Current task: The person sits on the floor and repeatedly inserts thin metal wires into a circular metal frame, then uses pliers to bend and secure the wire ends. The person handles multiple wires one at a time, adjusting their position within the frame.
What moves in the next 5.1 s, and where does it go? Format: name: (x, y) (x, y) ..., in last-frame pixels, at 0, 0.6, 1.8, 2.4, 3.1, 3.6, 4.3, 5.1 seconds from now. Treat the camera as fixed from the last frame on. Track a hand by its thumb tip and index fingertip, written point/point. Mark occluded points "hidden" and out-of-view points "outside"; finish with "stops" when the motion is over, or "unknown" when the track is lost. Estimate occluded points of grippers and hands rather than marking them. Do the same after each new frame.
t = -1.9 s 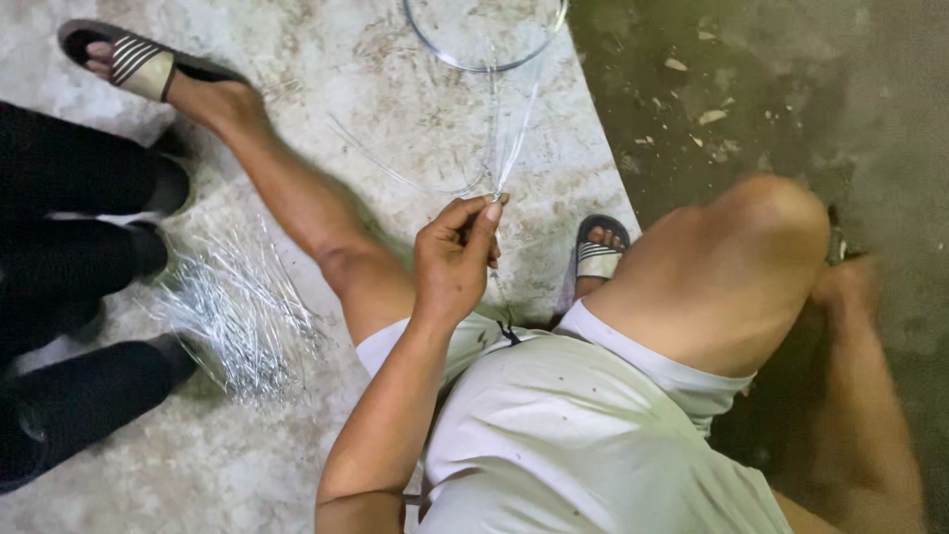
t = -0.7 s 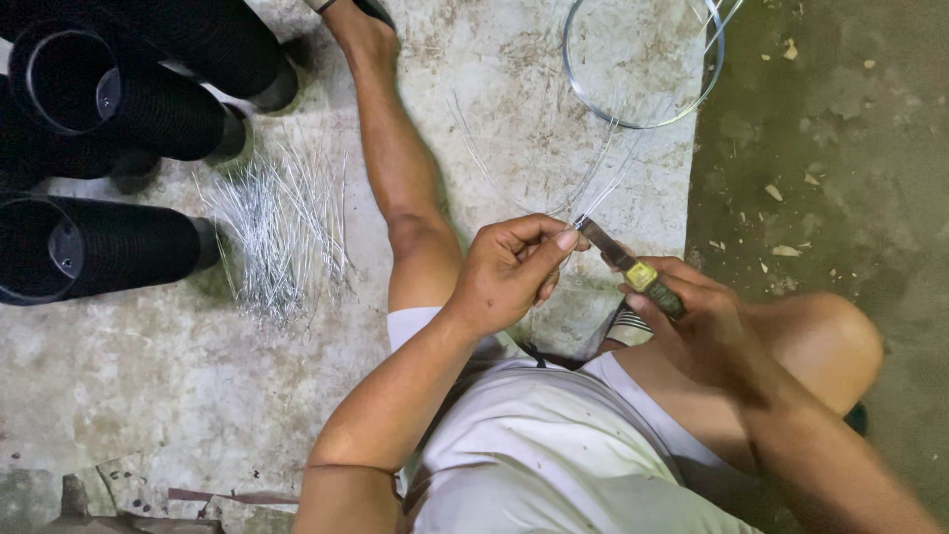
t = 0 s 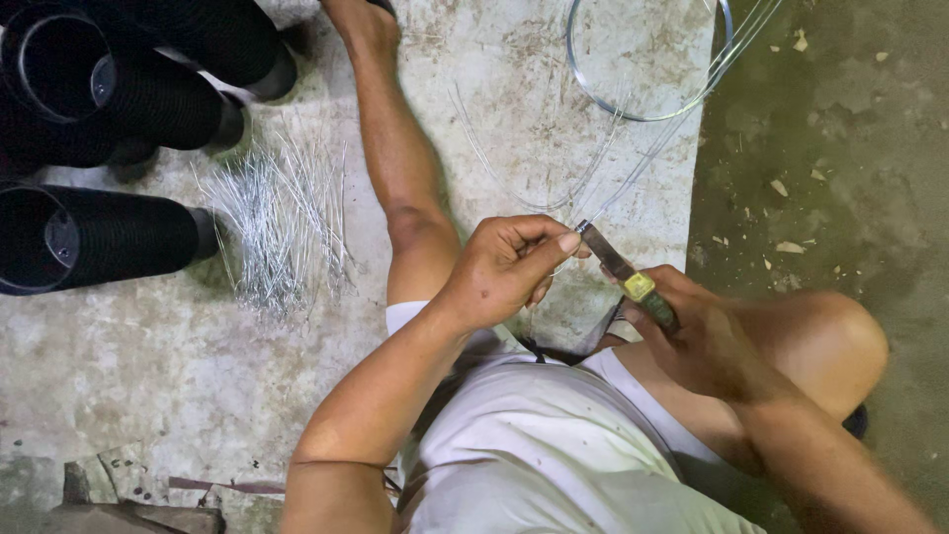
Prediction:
bunch of long thin wires: (660, 141) (664, 142) (654, 130) (664, 133) (668, 140) (669, 139) (670, 140) (681, 147)
left hand: (574, 241)/(584, 258) (568, 243)/(581, 262) (556, 244)/(562, 212) (556, 250)/(564, 214) (576, 240)/(581, 235) (575, 237)/(576, 237) (579, 238)/(588, 251) (571, 243)/(589, 258)

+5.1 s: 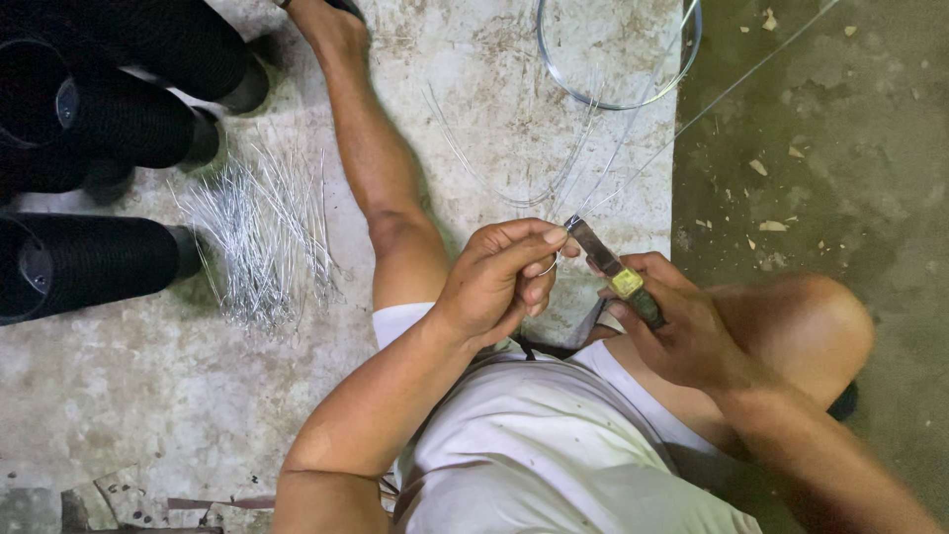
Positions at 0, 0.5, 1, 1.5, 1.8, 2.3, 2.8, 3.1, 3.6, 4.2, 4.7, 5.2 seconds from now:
bunch of long thin wires: (652, 133) (654, 138) (662, 148) (652, 126) (651, 125) (651, 125) (658, 123) (665, 132) (673, 132) (676, 133) (677, 133) (712, 145)
left hand: (550, 235)/(569, 249) (554, 237)/(570, 254) (557, 245)/(575, 257) (556, 237)/(552, 220) (559, 238)/(559, 222) (554, 234)/(556, 226) (557, 235)/(556, 231) (560, 241)/(566, 240) (560, 243)/(566, 238) (559, 244)/(564, 243) (556, 242)/(562, 248) (556, 270)/(575, 282)

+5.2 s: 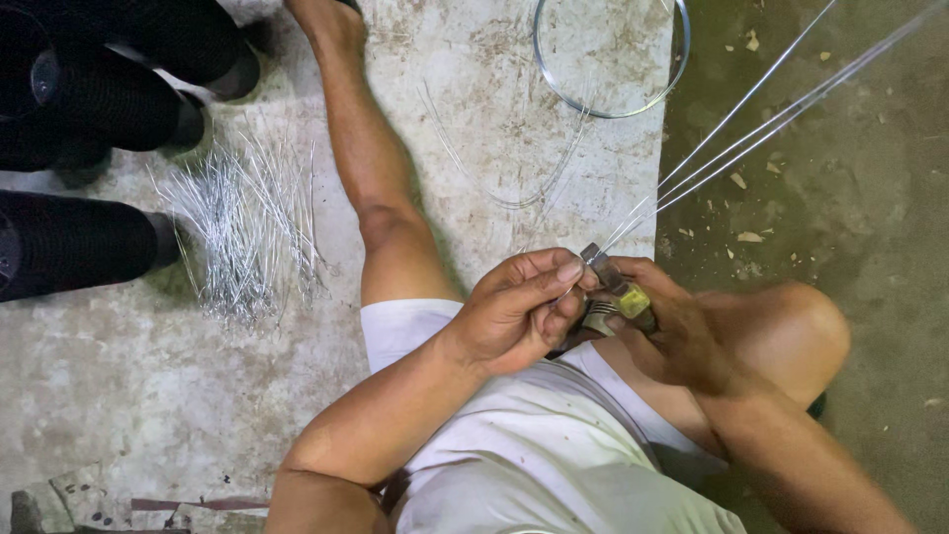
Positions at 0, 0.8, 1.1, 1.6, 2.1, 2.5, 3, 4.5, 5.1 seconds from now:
pliers with yellow-green handles: (629, 298) (636, 307) (618, 291) (615, 292) (607, 286) (609, 273) outside (942, 420) (942, 420)
bunch of long thin wires: (719, 156) (712, 150) (644, 136) (627, 145) (614, 145) (584, 141) (603, 174) (527, 99) (489, 105)
left hand: (563, 270)/(580, 283) (578, 295)/(584, 300) (562, 270)/(550, 263) (554, 268)/(558, 269) (551, 262)/(548, 258) (546, 245)/(545, 238) (547, 248)/(556, 231) (513, 202)/(513, 200) (487, 190)/(492, 190)
right hand: (614, 318)/(598, 290) (621, 317)/(610, 304) (615, 313)/(607, 286) (612, 323)/(594, 308) (612, 313)/(605, 292) (613, 309)/(609, 295) outside (613, 245)/(605, 247) (577, 238)/(572, 237)

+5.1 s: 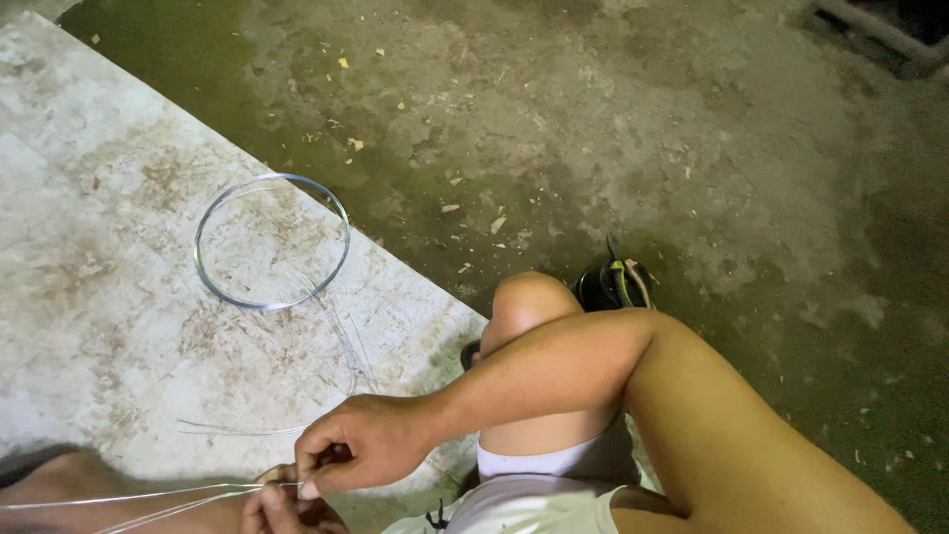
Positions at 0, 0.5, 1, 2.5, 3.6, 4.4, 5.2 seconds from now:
bunch of long thin wires: (163, 501) (152, 497) (199, 490) hidden hidden hidden hidden
bunch of long thin wires: hidden hidden hidden (341, 422) (317, 425) (227, 305) outside
left hand: (267, 497)/(274, 486) (288, 455)/(291, 446) (259, 523)/(263, 508) (361, 413)/(360, 408) (323, 474)/(312, 468) outside outside
right hand: (319, 494)/(324, 485) (337, 473)/(360, 461) (346, 498)/(303, 473) (463, 509)/(448, 492) (319, 418)/(319, 419) (318, 371)/(294, 344) (339, 490)/(296, 492)

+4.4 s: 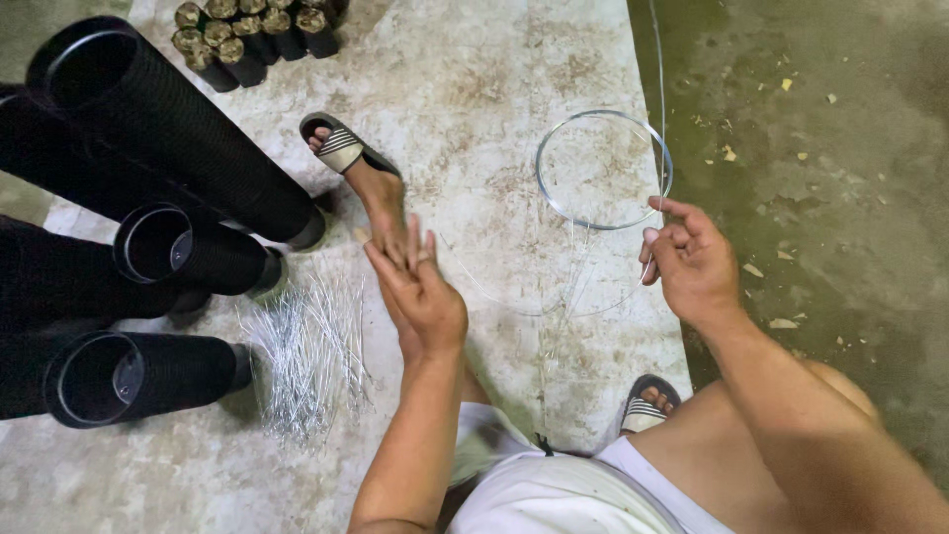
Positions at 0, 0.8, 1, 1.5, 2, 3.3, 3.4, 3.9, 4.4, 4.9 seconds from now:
bunch of long thin wires: (660, 141) (513, 258) (512, 265) (498, 288) (499, 289) (539, 289) (541, 285) (515, 289) (508, 327) (489, 276)
left hand: (419, 252)/(361, 232) (436, 217)/(449, 201) (451, 216)/(464, 200) (463, 219)/(478, 206) (458, 219)/(472, 203) (516, 235)/(536, 226) (514, 233)/(531, 225) (419, 222)/(430, 212) (322, 310)/(338, 323) (406, 269)/(404, 247)
right hand: (649, 234)/(651, 205) (585, 308)/(566, 280) (581, 316)/(565, 288) (552, 358)/(529, 341) (551, 359)/(529, 343) (538, 290)/(540, 293) (539, 291)/(539, 294) (575, 324)/(576, 317) (635, 356)/(644, 346) (635, 321)/(636, 319)

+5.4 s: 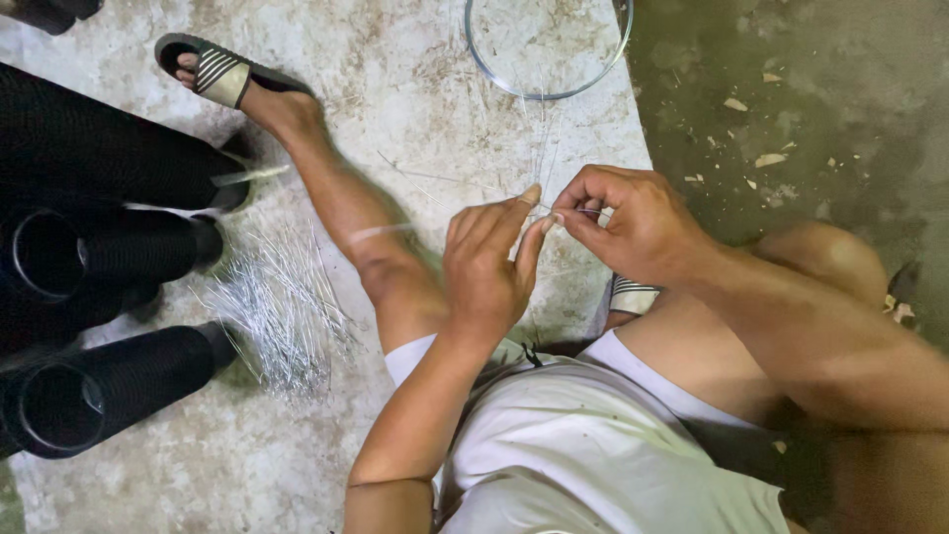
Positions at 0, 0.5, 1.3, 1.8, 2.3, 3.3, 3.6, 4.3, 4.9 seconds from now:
bunch of long thin wires: (415, 223) (410, 186) (475, 160) (463, 179) (349, 286) (342, 307) (418, 182) (514, 200) (567, 228)
left hand: (548, 222)/(535, 187) (539, 216)/(538, 210) (538, 222)/(536, 223) (535, 242)/(532, 254) (538, 277)/(533, 271) (535, 272)/(535, 260) (538, 256)/(536, 265) (533, 229)/(496, 190) (563, 240)/(577, 242)
right hand: (561, 219)/(563, 208) (564, 222)/(552, 219) (562, 227)/(560, 218) (575, 256)/(562, 234) (564, 263)/(559, 264) (565, 257)/(561, 265) (558, 258)/(552, 256) (565, 205)/(568, 209) (598, 169)/(630, 195)

